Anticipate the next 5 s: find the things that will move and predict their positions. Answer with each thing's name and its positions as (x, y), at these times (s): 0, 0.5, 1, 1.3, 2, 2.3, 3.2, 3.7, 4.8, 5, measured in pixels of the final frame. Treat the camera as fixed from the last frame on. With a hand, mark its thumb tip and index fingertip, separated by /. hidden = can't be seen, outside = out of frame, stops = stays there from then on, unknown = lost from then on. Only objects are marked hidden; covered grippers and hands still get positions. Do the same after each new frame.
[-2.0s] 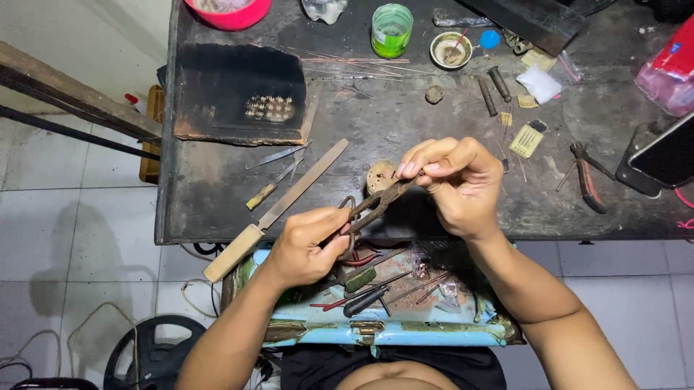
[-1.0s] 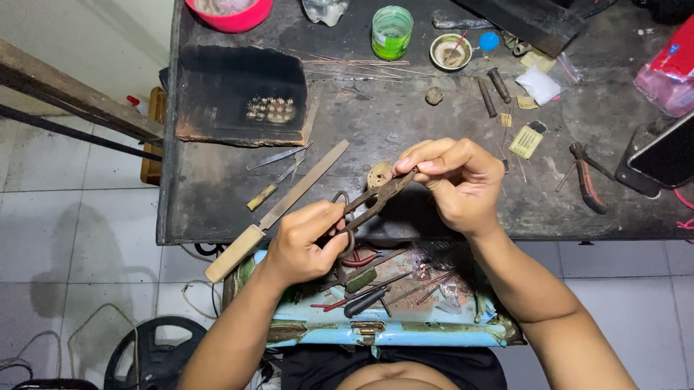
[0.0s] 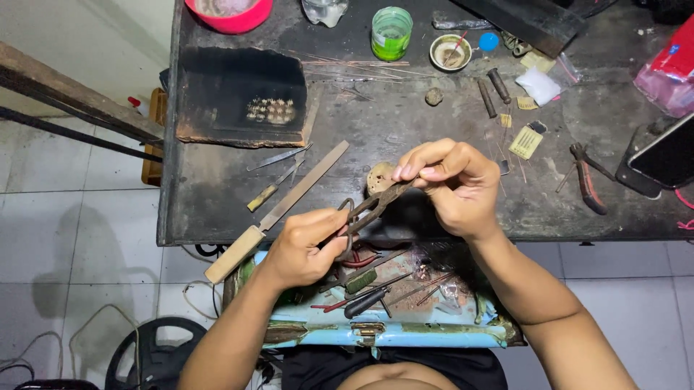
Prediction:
rusty metal shears with loop handles: (384, 199) (386, 219) (380, 198) (381, 197) (383, 195) (384, 198) (384, 200) (383, 198) (377, 232) (371, 221)
left hand: (347, 233)/(354, 223) (354, 253)/(359, 232) (354, 241)/(350, 230) (348, 235)/(348, 225) (347, 232)/(349, 224) (346, 232)/(352, 223) (347, 233)/(357, 216) (343, 233)/(350, 220) (355, 266)/(355, 252) (351, 261)/(353, 247)
right hand: (410, 176)/(424, 181) (420, 180)/(431, 178) (413, 178)/(423, 175) (413, 170)/(423, 167) (407, 174)/(422, 175) (407, 178)/(418, 176) (408, 181)/(420, 183) (406, 179)/(417, 184) (415, 180)/(422, 175) (418, 180)/(419, 166)

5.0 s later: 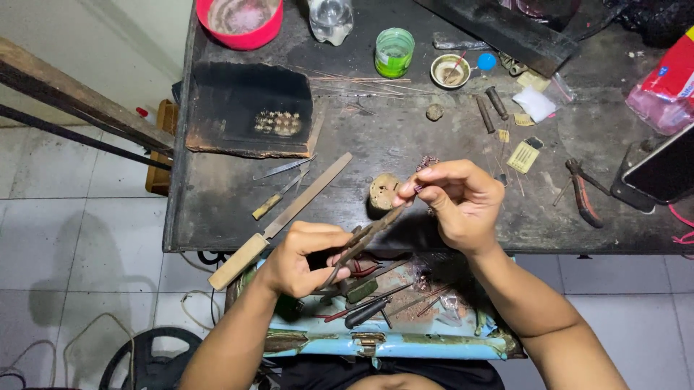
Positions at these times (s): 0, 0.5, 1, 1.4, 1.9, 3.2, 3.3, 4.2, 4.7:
rusty metal shears with loop handles: (374, 229) (374, 213) (379, 212) (382, 205) (384, 207) (386, 211) (386, 212) (384, 212) (380, 210)
left hand: (355, 268)/(356, 254) (353, 258)/(354, 243) (352, 252)/(354, 238) (351, 244)/(349, 236) (350, 242)/(353, 229) (350, 245)/(357, 234) (349, 244)/(357, 234) (351, 244)/(362, 232) (356, 247)/(363, 231)
right hand: (420, 190)/(421, 176) (423, 191)/(431, 172) (415, 193)/(417, 182) (416, 185)/(421, 178) (411, 186)/(419, 187) (410, 190)/(420, 193) (410, 190)/(420, 193) (413, 190)/(423, 195) (426, 186)/(434, 185)

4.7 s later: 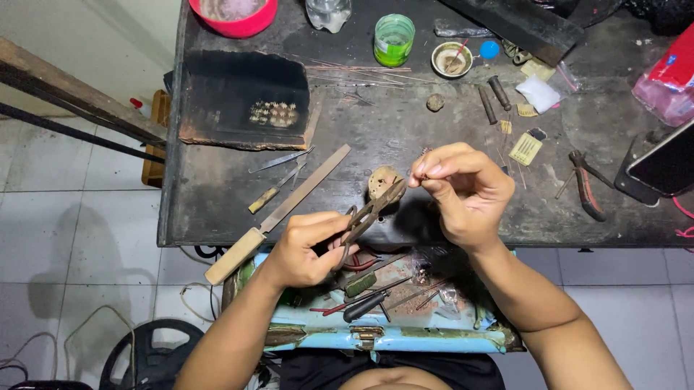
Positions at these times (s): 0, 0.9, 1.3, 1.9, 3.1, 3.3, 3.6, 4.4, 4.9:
rusty metal shears with loop handles: (378, 204) (325, 182) (324, 179) (325, 183) (344, 181) (350, 183) (353, 182) (370, 182) (376, 185)
small copper jewelry piece: (421, 179) (430, 144) (433, 149) hidden hidden hidden hidden hidden hidden
small copper jewelry piece: hidden hidden hidden hidden hidden (421, 163) (393, 140) (409, 156) (409, 159)
left hand: (354, 241)/(361, 225) (332, 210)/(332, 198) (333, 206)/(332, 195) (329, 207)/(329, 198) (340, 211)/(335, 209) (339, 214)/(340, 210) (338, 215)/(337, 213) (344, 224)/(345, 223) (347, 227)/(346, 223)
right hand: (425, 179)/(434, 178) (440, 141)/(436, 139) (443, 149)/(439, 144) (459, 163)/(450, 157) (438, 186)/(432, 178) (423, 160)/(420, 157) (397, 142)/(394, 129) (421, 154)/(419, 148) (416, 156)/(416, 144)

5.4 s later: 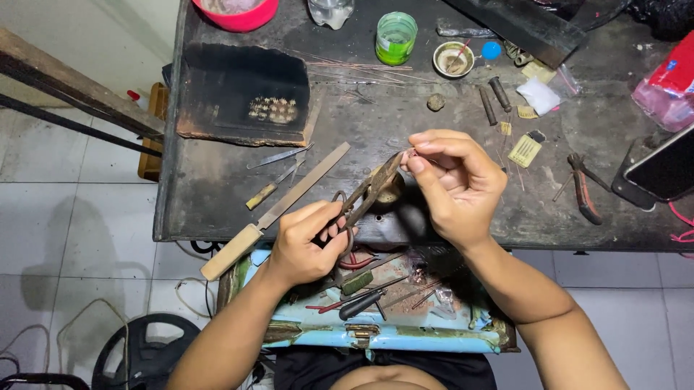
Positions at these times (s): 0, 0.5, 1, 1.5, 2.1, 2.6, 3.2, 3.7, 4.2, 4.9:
rusty metal shears with loop handles: (376, 184) (380, 185) (380, 187) (379, 190) (380, 199) (375, 195) (374, 192) (378, 193) (383, 191) (385, 194)
small copper jewelry piece: (411, 154) (410, 161) (407, 162) (404, 165) (414, 170) (408, 168) (411, 166) stops
left hand: (345, 225)/(346, 223) (348, 228)/(347, 224) (351, 228)/(348, 225) (347, 231)/(351, 223) (350, 241)/(365, 229) (352, 236)/(360, 225) (353, 234)/(356, 229) (350, 236)/(352, 231) stops
right hand: (415, 157)/(421, 149) (412, 162)/(420, 159) (407, 161)/(416, 159) (404, 164)/(413, 165) (410, 172)/(422, 172) (413, 169)/(432, 165) (412, 172)/(434, 155) (410, 170)/(426, 148) (414, 167)/(415, 154) (417, 165)/(422, 160)

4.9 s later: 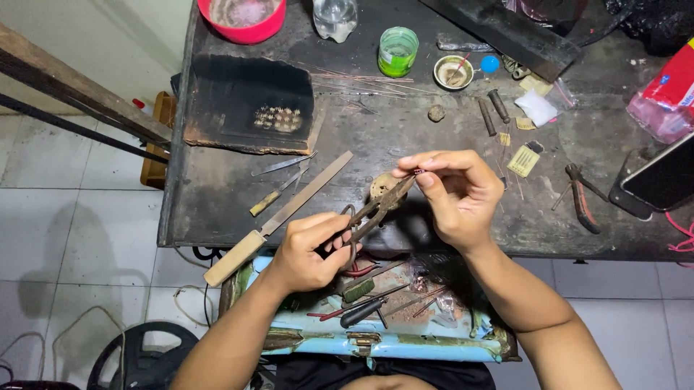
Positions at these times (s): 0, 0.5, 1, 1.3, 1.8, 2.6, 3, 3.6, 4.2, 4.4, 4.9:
right hand: (419, 172)/(424, 167) (420, 175)/(428, 174) (414, 178)/(424, 178) (415, 179)/(423, 169) (411, 179)/(421, 182) (415, 182)/(427, 191) (414, 178)/(424, 188) (410, 177)/(421, 188) (409, 179)/(421, 189) (419, 176)/(432, 178) (423, 174)/(434, 172)

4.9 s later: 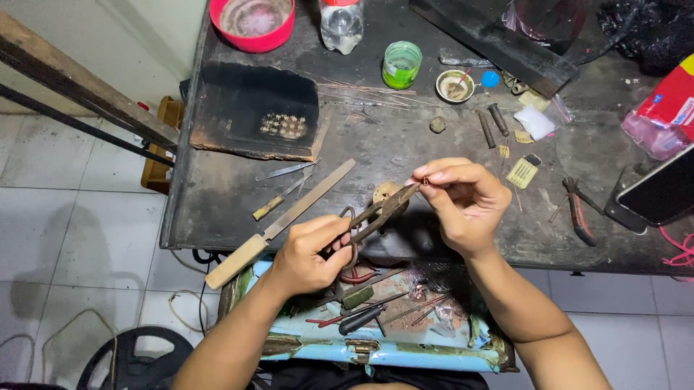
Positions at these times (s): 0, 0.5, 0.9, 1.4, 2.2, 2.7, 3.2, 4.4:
left hand: (351, 242)/(356, 233) (351, 240)/(351, 232) (352, 240)/(350, 235) (351, 243)/(354, 234) (351, 244)/(358, 231) (351, 247)/(363, 236) (354, 246)/(359, 235) (356, 250)/(370, 236)
right hand: (425, 183)/(436, 181) (416, 184)/(430, 183) (415, 183)/(426, 183) (412, 186)/(425, 187) (418, 193)/(429, 194) (421, 191)/(432, 194) (418, 192)/(429, 194) (416, 194)/(428, 196)

